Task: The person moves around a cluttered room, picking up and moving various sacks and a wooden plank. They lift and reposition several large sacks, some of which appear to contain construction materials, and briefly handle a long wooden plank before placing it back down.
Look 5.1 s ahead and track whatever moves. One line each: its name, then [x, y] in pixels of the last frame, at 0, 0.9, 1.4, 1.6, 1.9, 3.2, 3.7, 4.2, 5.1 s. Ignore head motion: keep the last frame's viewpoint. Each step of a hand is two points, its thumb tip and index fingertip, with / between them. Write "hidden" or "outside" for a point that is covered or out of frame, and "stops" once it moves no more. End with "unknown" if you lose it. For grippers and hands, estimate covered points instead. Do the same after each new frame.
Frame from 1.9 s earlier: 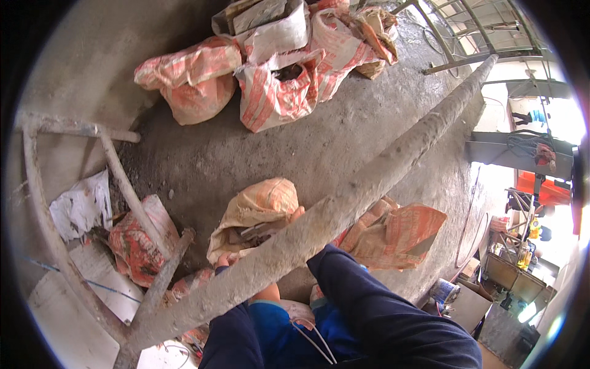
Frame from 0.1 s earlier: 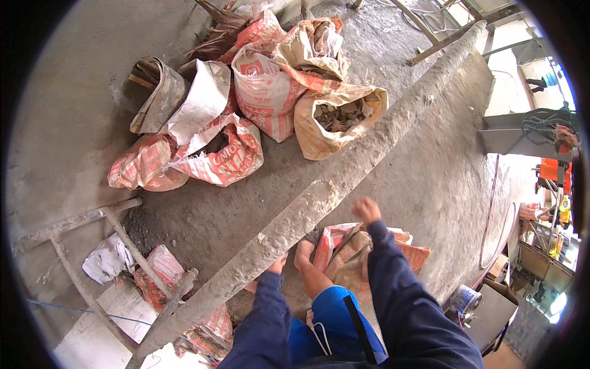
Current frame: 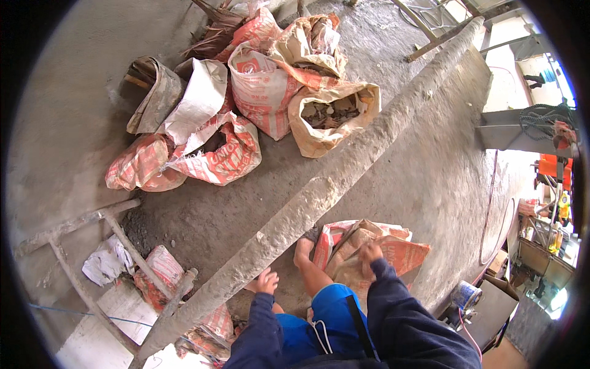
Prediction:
left hand: [274, 275]/[270, 268] [259, 334]/[261, 328] [249, 358]/[252, 353] [260, 352]/[261, 345] [258, 355]/[257, 349] [227, 367]/[229, 363] [242, 368]/[244, 363] [248, 368]/[249, 364] outside/[229, 366]
right hand: [362, 248]/[363, 249] [352, 299]/[354, 297] [313, 336]/[320, 328] [286, 350]/[291, 338] [234, 366]/[236, 360] [188, 353]/[188, 342] [199, 363]/[194, 345] [201, 364]/[199, 356] [238, 349]/[230, 341]

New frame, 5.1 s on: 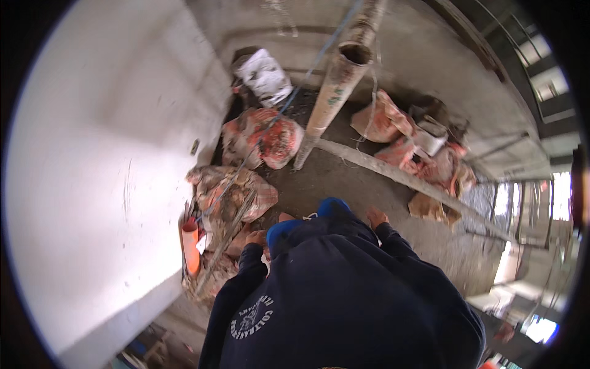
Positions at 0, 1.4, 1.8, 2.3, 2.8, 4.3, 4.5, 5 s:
long narrow grey plank: [224, 243] [224, 243] [224, 243] [224, 243] [224, 243] [213, 250] [207, 246] [193, 275]
left hand: [263, 234]/[264, 232] [304, 270]/[302, 271] [296, 264]/[295, 265] [286, 256]/[285, 257] [282, 244]/[275, 249] [285, 237]/[277, 246] [280, 238]/[275, 243] [269, 254]/[271, 253]
right hand: [362, 221]/[360, 214] [361, 204]/[356, 197] [381, 201]/[377, 198] [365, 219]/[361, 216] [334, 210]/[331, 198] [241, 213]/[243, 203] [245, 207]/[248, 193] [220, 204]/[214, 194]

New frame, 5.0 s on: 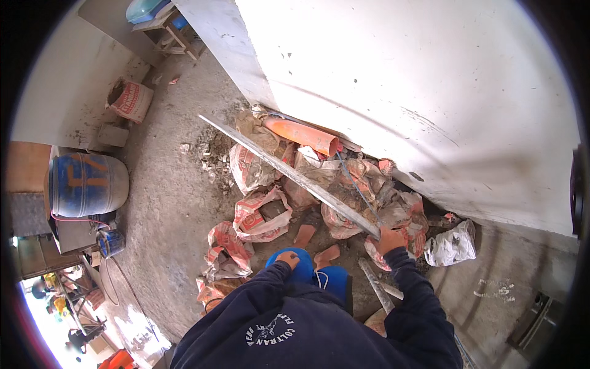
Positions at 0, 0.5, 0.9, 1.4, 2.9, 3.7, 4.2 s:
long narrow grey plank: [293, 174] [338, 167] [277, 160] [329, 173] [324, 168] [320, 195] [284, 215]
left hand: [298, 259]/[296, 256] [293, 257]/[291, 256] [296, 254]/[295, 254] [293, 255]/[292, 256] [298, 249]/[297, 250] [304, 259]/[301, 258] [308, 289]/[305, 287]
right hand: [374, 240]/[385, 234] [396, 232]/[402, 230] [380, 223]/[387, 217] [400, 227]/[404, 223] [398, 228]/[405, 232] [378, 254]/[385, 258] [361, 262]/[373, 265]

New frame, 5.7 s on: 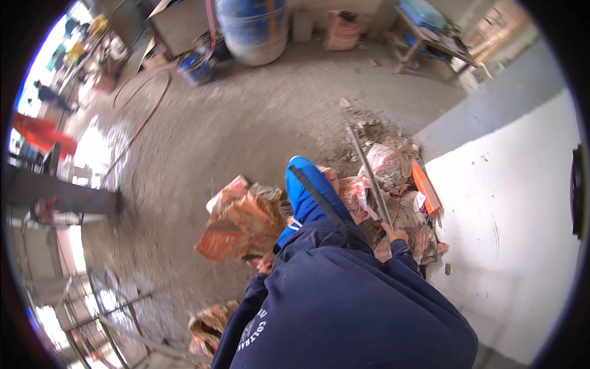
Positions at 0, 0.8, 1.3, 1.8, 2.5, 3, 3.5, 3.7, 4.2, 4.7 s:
long narrow grey plank: [371, 177] [378, 133] [381, 105] [375, 102] [401, 82] [444, 66] [439, 66] [442, 66] [465, 71] [490, 78]
left hand: [273, 269]/[272, 265] [278, 148]/[280, 149] [237, 116]/[236, 117] [276, 61]/[277, 63] [315, 52]/[314, 53] [355, 40]/[353, 42] [376, 37]/[375, 38] [392, 42]/[394, 45] [422, 54]/[419, 55] [448, 60]/[447, 62]
right hand: [385, 225]/[395, 237] [408, 134]/[414, 134] [407, 103]/[408, 106] [397, 112]/[405, 115] [420, 90]/[427, 98] [456, 72]/[457, 77] [443, 67]/[443, 73] [448, 69]/[449, 73] [472, 77]/[473, 79] [498, 83]/[499, 84]

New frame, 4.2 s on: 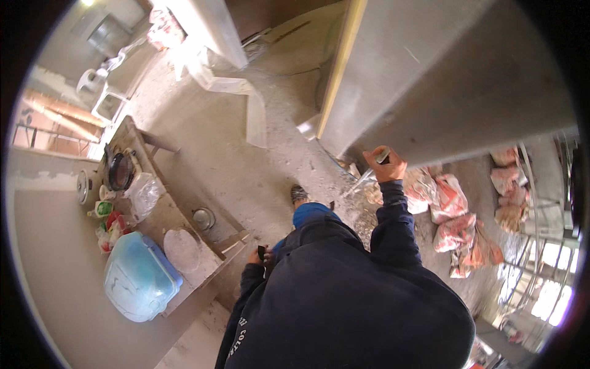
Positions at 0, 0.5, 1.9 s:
long narrow grey plank: [363, 178] [249, 75] [168, 42]
left hand: [264, 247]/[268, 247] [209, 188]/[213, 188] [140, 116]/[140, 118]
right hand: [369, 153]/[379, 154] [256, 48]/[263, 46] [168, 36]/[170, 34]

